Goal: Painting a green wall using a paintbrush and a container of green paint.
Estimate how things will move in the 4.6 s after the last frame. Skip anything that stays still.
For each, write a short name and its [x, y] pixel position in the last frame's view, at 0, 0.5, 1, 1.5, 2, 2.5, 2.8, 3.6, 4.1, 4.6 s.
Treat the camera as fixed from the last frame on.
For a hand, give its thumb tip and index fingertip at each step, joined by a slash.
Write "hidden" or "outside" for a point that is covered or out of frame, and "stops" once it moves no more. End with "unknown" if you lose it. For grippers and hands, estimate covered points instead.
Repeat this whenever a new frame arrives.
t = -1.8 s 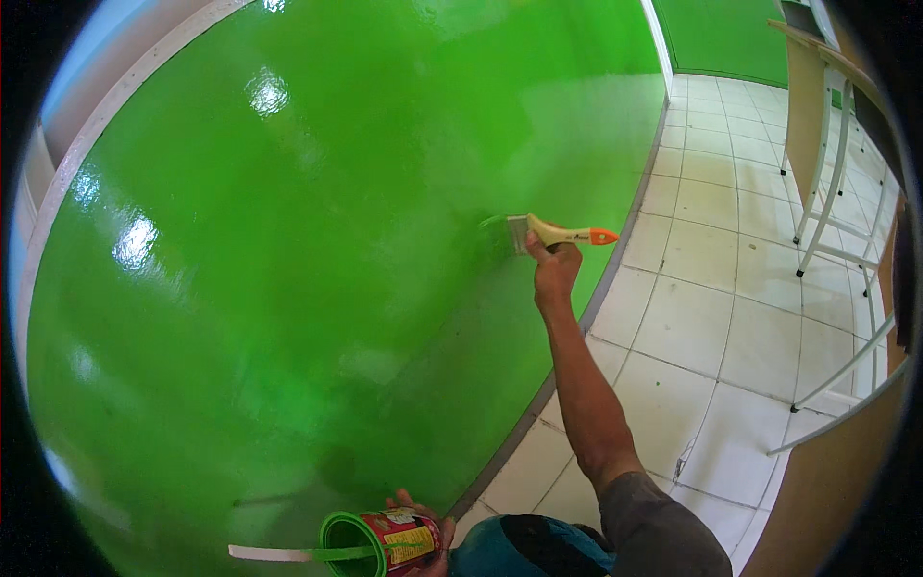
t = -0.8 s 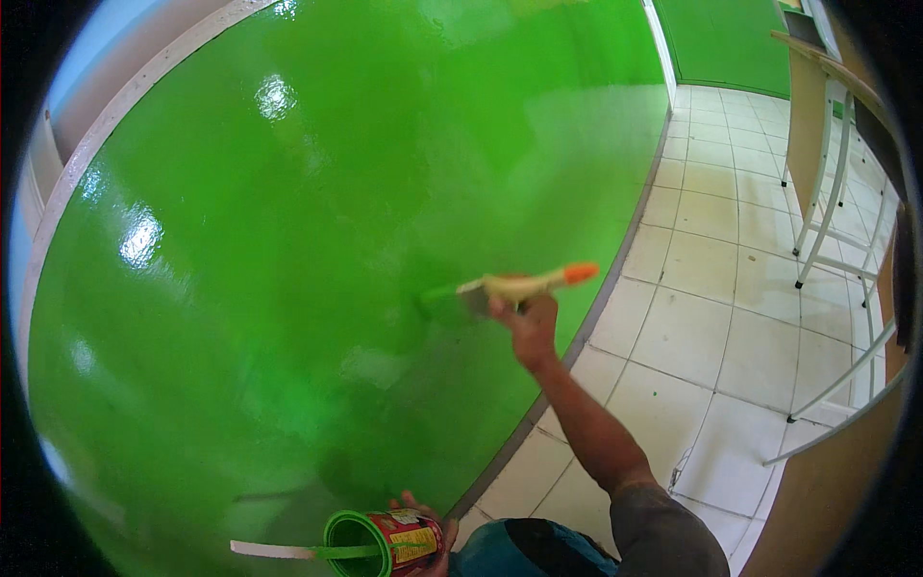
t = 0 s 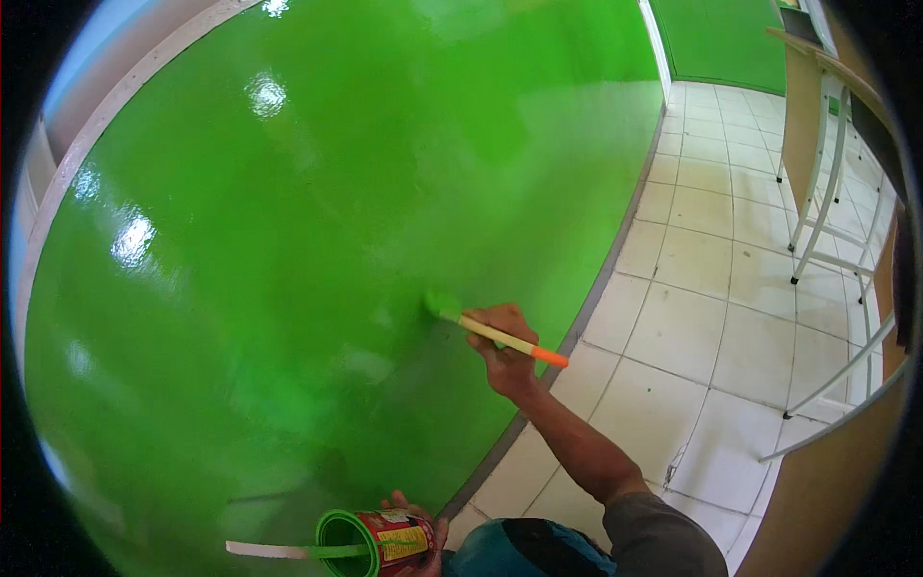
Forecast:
paintbrush with orange-tipped handle: [493, 333] [557, 227] [514, 297] [570, 223] [583, 195] [469, 385] [449, 448] [540, 273] [451, 438] outside
red can of green paint: [376, 542] [377, 539] [377, 535] [381, 520] [366, 540] [352, 556] [344, 565] outside [370, 567] [403, 552]
wooden stir stick: [296, 551] [293, 547] [290, 543] [290, 530] [281, 550] [275, 566] [272, 574] outside [309, 573] [340, 547]
right hand: [473, 331]/[479, 316] [535, 226]/[545, 217] [502, 288]/[512, 274] [551, 221]/[555, 215] [569, 194]/[576, 186] [462, 375]/[469, 366] [426, 454]/[430, 441] [524, 273]/[540, 260] [429, 442]/[437, 429] outside

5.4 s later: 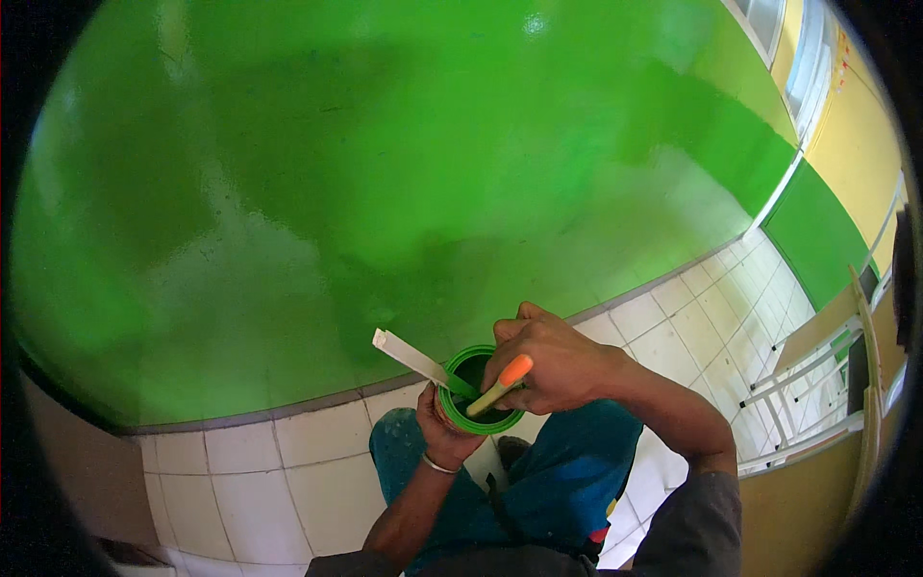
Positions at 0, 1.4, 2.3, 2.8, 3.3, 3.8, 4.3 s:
paintbrush with orange-tipped handle: [495, 392] [605, 316] [554, 337] [566, 316] [592, 309] [601, 304] [639, 292]
red can of green paint: [479, 392] [475, 339] [409, 330] [360, 349] [317, 341] [394, 336] [466, 335]
wooden stir stick: [423, 364] [424, 299] [374, 277] [306, 302] hidden hidden hidden
left hand: [427, 385]/[467, 362] [464, 330]/[497, 315] [408, 324]/[434, 305] [348, 320]/[386, 299] [319, 306]/[354, 291] [394, 296]/[430, 280] [467, 305]/[490, 289]
right hand: [508, 398]/[496, 382] [608, 323]/[599, 307] [547, 339]/[545, 329] [553, 314]/[559, 304] [591, 302]/[589, 303] [590, 298]/[596, 294] [635, 285]/[638, 283]

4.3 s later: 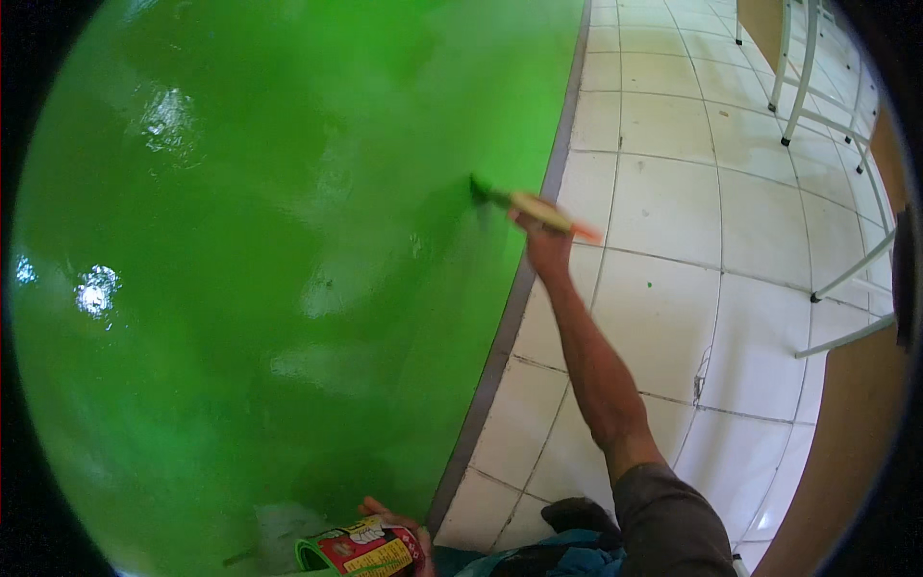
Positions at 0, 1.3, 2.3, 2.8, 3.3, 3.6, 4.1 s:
paintbrush with orange-tipped handle: [534, 209] [481, 260] [526, 149] [485, 208] [490, 148] [513, 106] [454, 311]
red can of green paint: [361, 552] [367, 527] [360, 529] [357, 527] [346, 523] [337, 536] [358, 527]
wooden stir stick: hidden [276, 544] [270, 552] [266, 554] [252, 548] [248, 559] [272, 548]
left hand: [341, 519]/[342, 482] [362, 496]/[362, 472] [369, 512]/[377, 488] [369, 520]/[384, 495] [335, 522]/[352, 481] [325, 534]/[340, 489] [352, 508]/[358, 478]
right hand: [517, 212]/[521, 200] [468, 249]/[468, 235] [501, 152]/[511, 143] [466, 213]/[470, 199] [459, 163]/[467, 147] [488, 107]/[502, 99] [439, 296]/[449, 280]

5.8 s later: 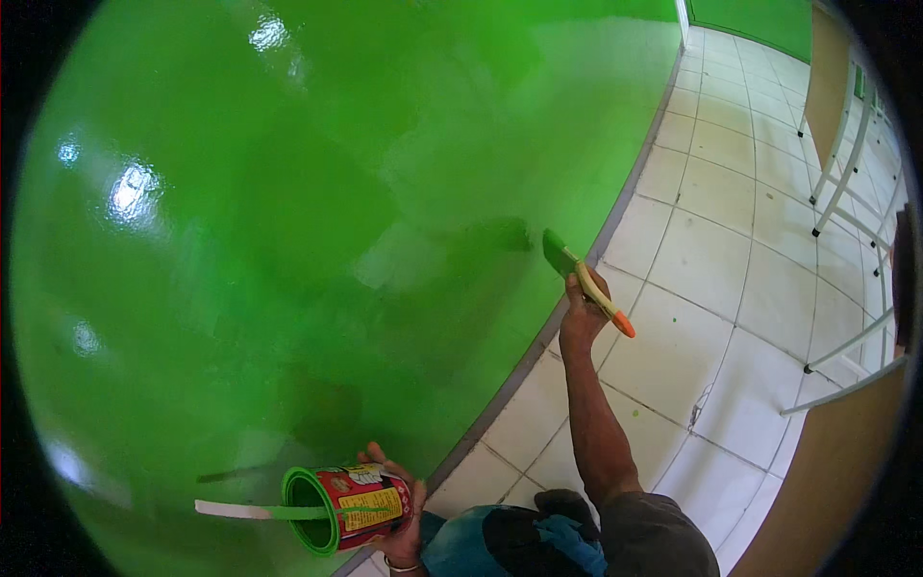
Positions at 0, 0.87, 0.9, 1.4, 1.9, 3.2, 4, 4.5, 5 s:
paintbrush with orange-tipped handle: [586, 281] [561, 333] [570, 334] [527, 403] [465, 451] [372, 485] [387, 457] [376, 465] [392, 471]
red can of green paint: hidden [353, 517] [353, 518] [374, 501] [433, 470] [451, 475] [439, 463] [449, 459] [450, 457]
wooden stir stick: hidden [269, 522] [270, 523] [295, 508] [372, 467] [383, 466] [375, 461] [388, 458] [395, 452]
right hand: [572, 277]/[579, 271] [538, 340]/[545, 330] [548, 335]/[556, 326] [507, 415]/[514, 401] [460, 472]/[457, 423] [385, 517]/[363, 499] [394, 502]/[371, 463] [393, 489]/[369, 459] [404, 482]/[396, 459]

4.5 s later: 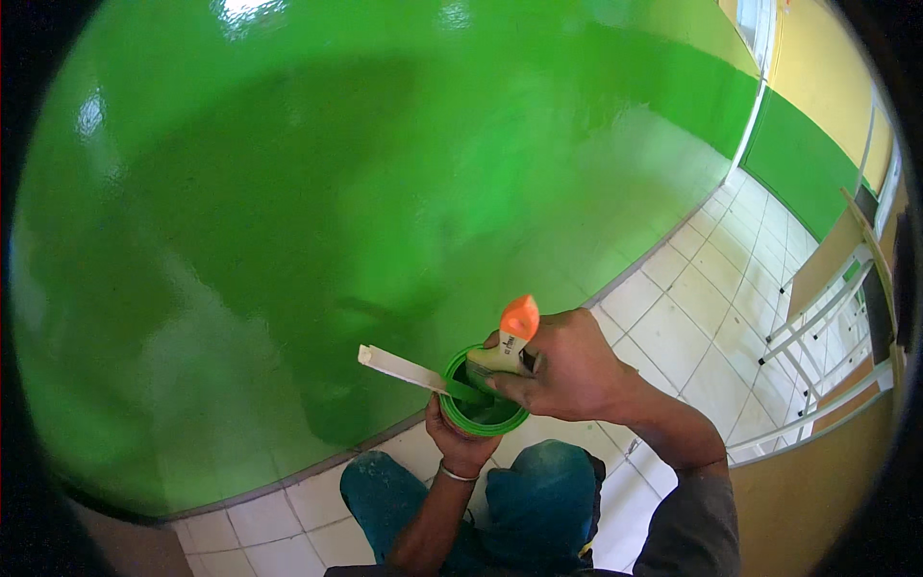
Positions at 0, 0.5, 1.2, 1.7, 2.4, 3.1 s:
paintbrush with orange-tipped handle: [503, 353] [487, 371] [554, 324] [561, 348] [594, 259] [577, 305]
red can of green paint: [483, 392] [482, 391] [484, 388] [476, 384] [413, 392] [419, 389]
wooden stir stick: [421, 376] [427, 374] [421, 372] [414, 365] [340, 368] [347, 362]
left hand: [434, 393]/[466, 367] [434, 396]/[465, 370] [431, 393]/[467, 369] [442, 388]/[482, 360] [398, 386]/[432, 356] [402, 381]/[437, 354]
right hand: [505, 380]/[503, 345] [492, 385]/[501, 359] [540, 342]/[545, 318] [573, 348]/[559, 336] [577, 257]/[586, 249] [575, 287]/[580, 282]

